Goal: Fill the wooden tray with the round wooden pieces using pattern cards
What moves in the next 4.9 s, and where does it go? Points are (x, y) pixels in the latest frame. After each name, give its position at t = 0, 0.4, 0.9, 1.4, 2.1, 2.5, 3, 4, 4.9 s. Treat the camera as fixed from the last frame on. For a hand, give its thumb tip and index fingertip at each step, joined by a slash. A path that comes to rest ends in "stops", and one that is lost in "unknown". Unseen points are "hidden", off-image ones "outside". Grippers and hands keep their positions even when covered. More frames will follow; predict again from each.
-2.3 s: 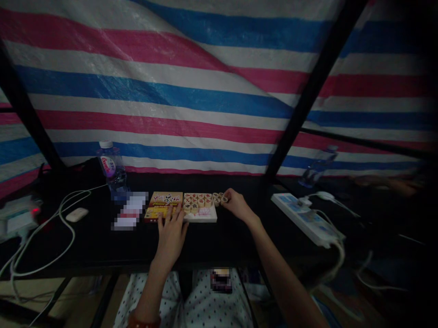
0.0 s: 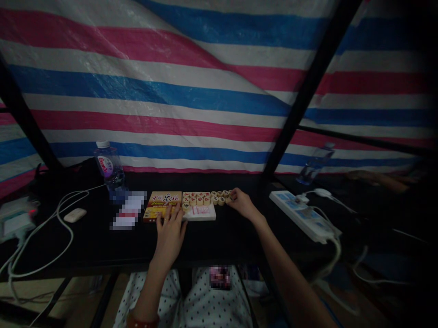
round wooden chess piece: hidden hidden hidden hidden hidden hidden (190, 204) (236, 199) (219, 200)
right hand: (229, 202)/(230, 196) (229, 201)/(227, 197) (226, 202)/(226, 196) (224, 201)/(224, 195) (222, 202)/(221, 196) (226, 206)/(219, 190) (192, 209)/(190, 206) (233, 199)/(237, 193) (213, 201)/(214, 196)

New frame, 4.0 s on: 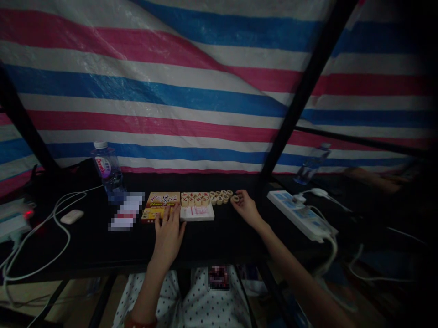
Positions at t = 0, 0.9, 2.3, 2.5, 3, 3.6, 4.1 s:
round wooden chess piece: (235, 199) (217, 200) hidden hidden hidden hidden hidden
right hand: (232, 200)/(235, 194) (211, 202)/(213, 196) (217, 211)/(220, 206) (218, 210)/(220, 207) (216, 208)/(218, 206) (214, 203)/(214, 199) (197, 204)/(196, 200)

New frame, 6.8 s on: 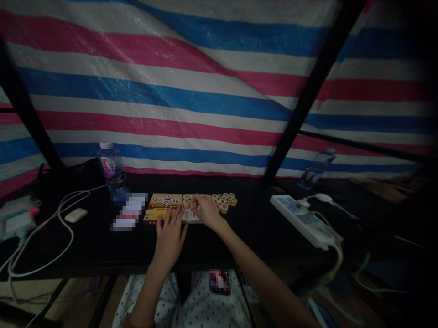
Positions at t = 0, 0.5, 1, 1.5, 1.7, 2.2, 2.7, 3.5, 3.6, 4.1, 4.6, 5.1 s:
round wooden chess piece: (194, 204) (199, 203) (197, 204) (240, 201) (232, 208) (231, 207) hidden hidden hidden hidden hidden hidden
round wooden chess piece: hidden hidden hidden hidden hidden hidden (204, 197) (207, 193) (221, 192) (237, 205) hidden hidden
right hand: (194, 208)/(193, 203) (198, 205)/(201, 203) (198, 206)/(199, 203) (238, 204)/(241, 200) (232, 208)/(237, 205) (231, 210)/(232, 203) (206, 200)/(202, 196) (207, 198)/(207, 188) (220, 195)/(219, 183) (236, 209)/(236, 198) (231, 200)/(225, 189) (207, 199)/(208, 195)

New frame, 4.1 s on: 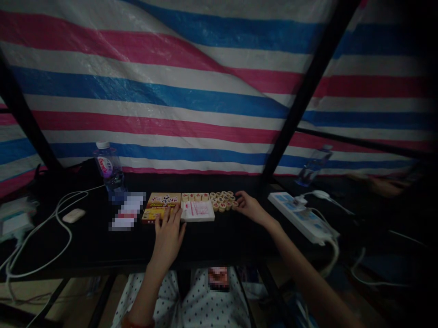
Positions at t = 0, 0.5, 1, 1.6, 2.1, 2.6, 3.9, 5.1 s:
round wooden chess piece: hidden hidden (206, 196) (206, 197) (221, 199) (219, 211) hidden hidden
round wooden chess piece: hidden hidden hidden hidden hidden hidden (198, 197) (225, 211)
right hand: (234, 207)/(234, 196) (230, 199)/(223, 188) (206, 198)/(207, 194) (204, 201)/(206, 197) (218, 203)/(219, 199) (219, 216)/(221, 211) (196, 199)/(201, 195) (225, 215)/(228, 209)

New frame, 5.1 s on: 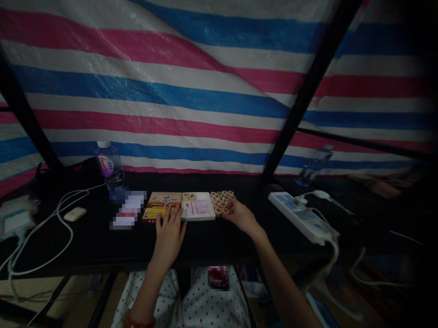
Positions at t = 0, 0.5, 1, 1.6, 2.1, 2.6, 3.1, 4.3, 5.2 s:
round wooden chess piece: hidden hidden (193, 195) (193, 196) (233, 203) (234, 210) (235, 207) hidden hidden
right hand: (225, 214)/(228, 209) (225, 211)/(228, 204) (192, 198)/(193, 192) (194, 200)/(193, 197) (231, 206)/(234, 200) (232, 213)/(234, 209) (233, 208)/(231, 199) (219, 198)/(220, 195) (242, 218)/(244, 207)

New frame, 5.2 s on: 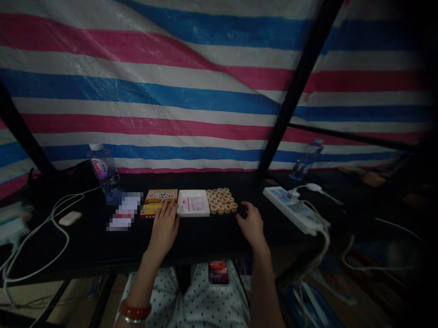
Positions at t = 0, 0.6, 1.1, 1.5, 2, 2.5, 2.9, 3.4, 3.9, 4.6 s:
folded white paper sheet with red print: (194, 203) (194, 203) (194, 203) (194, 203) (193, 203) (194, 199) (194, 217) (191, 225) (192, 224) (192, 235)
left hand: (177, 216)/(180, 204) (199, 213)/(194, 208) (197, 210)/(193, 207) (199, 213)/(195, 208) (197, 209)/(195, 202) (187, 205)/(188, 195) (191, 210)/(187, 199) (193, 216)/(192, 213) (185, 217)/(183, 219) (186, 229)/(182, 235)
right hand: (238, 213)/(240, 203) (234, 205)/(235, 197) (235, 205)/(236, 198) (229, 206)/(230, 202) (224, 206)/(224, 201) (209, 204)/(211, 197) (200, 209)/(199, 202) (196, 215)/(197, 208) (197, 213)/(199, 208) (192, 221)/(191, 215)

